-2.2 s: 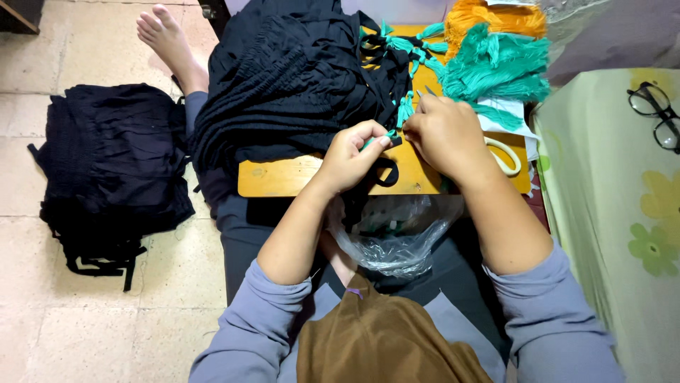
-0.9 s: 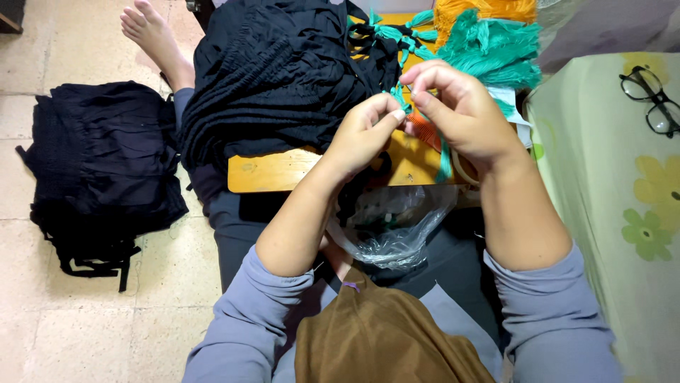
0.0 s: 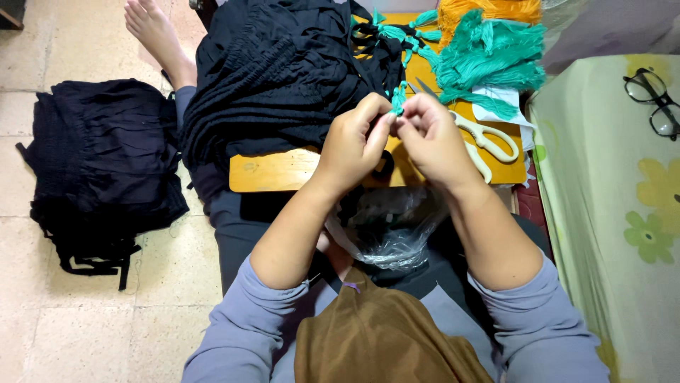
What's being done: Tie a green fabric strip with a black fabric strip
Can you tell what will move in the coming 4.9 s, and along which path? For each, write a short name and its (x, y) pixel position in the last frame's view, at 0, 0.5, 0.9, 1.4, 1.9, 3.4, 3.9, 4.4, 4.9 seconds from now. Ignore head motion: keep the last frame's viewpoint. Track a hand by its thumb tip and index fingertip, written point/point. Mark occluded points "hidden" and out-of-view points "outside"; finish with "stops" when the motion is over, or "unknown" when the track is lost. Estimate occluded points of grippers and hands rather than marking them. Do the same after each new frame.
green fabric strip: (396, 109) (389, 103) (396, 124) (378, 109) (395, 129) (388, 119) (381, 120) (395, 125) (377, 123)
left hand: (388, 114)/(394, 121) (381, 108)/(389, 112) (388, 127)/(397, 132) (371, 110)/(381, 114) (388, 135)/(390, 140) (382, 125)/(390, 128) (377, 123)/(385, 129) (388, 128)/(392, 132) (386, 119)/(391, 126)
right hand: (398, 119)/(398, 116) (391, 117)/(398, 83) (392, 106)/(393, 101) (391, 129)/(387, 121) (399, 107)/(396, 111) (392, 98)/(385, 100) (393, 125)/(385, 122) (397, 111)/(395, 110) (398, 129)/(386, 133)

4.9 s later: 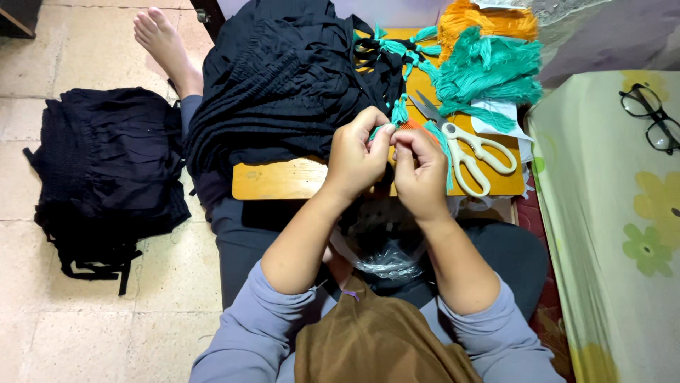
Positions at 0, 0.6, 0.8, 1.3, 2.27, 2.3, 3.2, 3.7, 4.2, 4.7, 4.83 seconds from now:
green fabric strip: (379, 132) (396, 142) (390, 131) (384, 134) (389, 135) (387, 134) (389, 134) (387, 137) (390, 137) (385, 152) (385, 157)
left hand: (388, 128)/(393, 135) (397, 140)/(402, 143) (387, 127)/(391, 134) (380, 133)/(384, 142) (386, 136)/(378, 139) (385, 138)/(377, 141) (385, 136)/(379, 140) (386, 147)/(381, 149) (382, 129)/(389, 132) (383, 147)/(385, 146) (383, 152)/(385, 155)
right hand: (400, 138)/(387, 142) (401, 127)/(395, 126) (400, 137)/(399, 133) (391, 135)/(388, 139) (399, 129)/(397, 132) (397, 130)/(396, 133) (397, 133)/(395, 134) (397, 134)/(395, 136) (397, 134)/(396, 136) (387, 140)/(389, 141) (399, 129)/(399, 123)

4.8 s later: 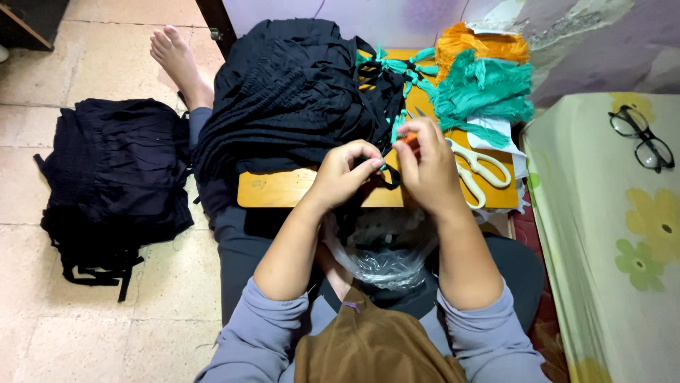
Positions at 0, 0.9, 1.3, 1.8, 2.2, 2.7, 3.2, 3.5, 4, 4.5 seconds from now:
black fabric strip: (391, 178) (378, 179) (378, 181) (391, 177) (375, 182) (383, 173) (373, 173) (374, 177) (374, 177) (365, 179)
left hand: (381, 162)/(382, 165) (382, 161)/(380, 163) (377, 161)/(378, 166) (379, 165)/(376, 174) (375, 159)/(373, 168) (372, 139)/(376, 150) (372, 149)/(373, 149) (377, 154)/(379, 150) (372, 156)/(375, 154) (369, 156)/(370, 160)
right hand: (396, 139)/(396, 134) (387, 161)/(390, 162) (384, 160)/(383, 159) (402, 147)/(396, 143) (387, 155)/(384, 156) (402, 145)/(399, 156) (385, 159)/(385, 165) (383, 149)/(384, 153) (375, 151)/(372, 147) (371, 159)/(376, 160)

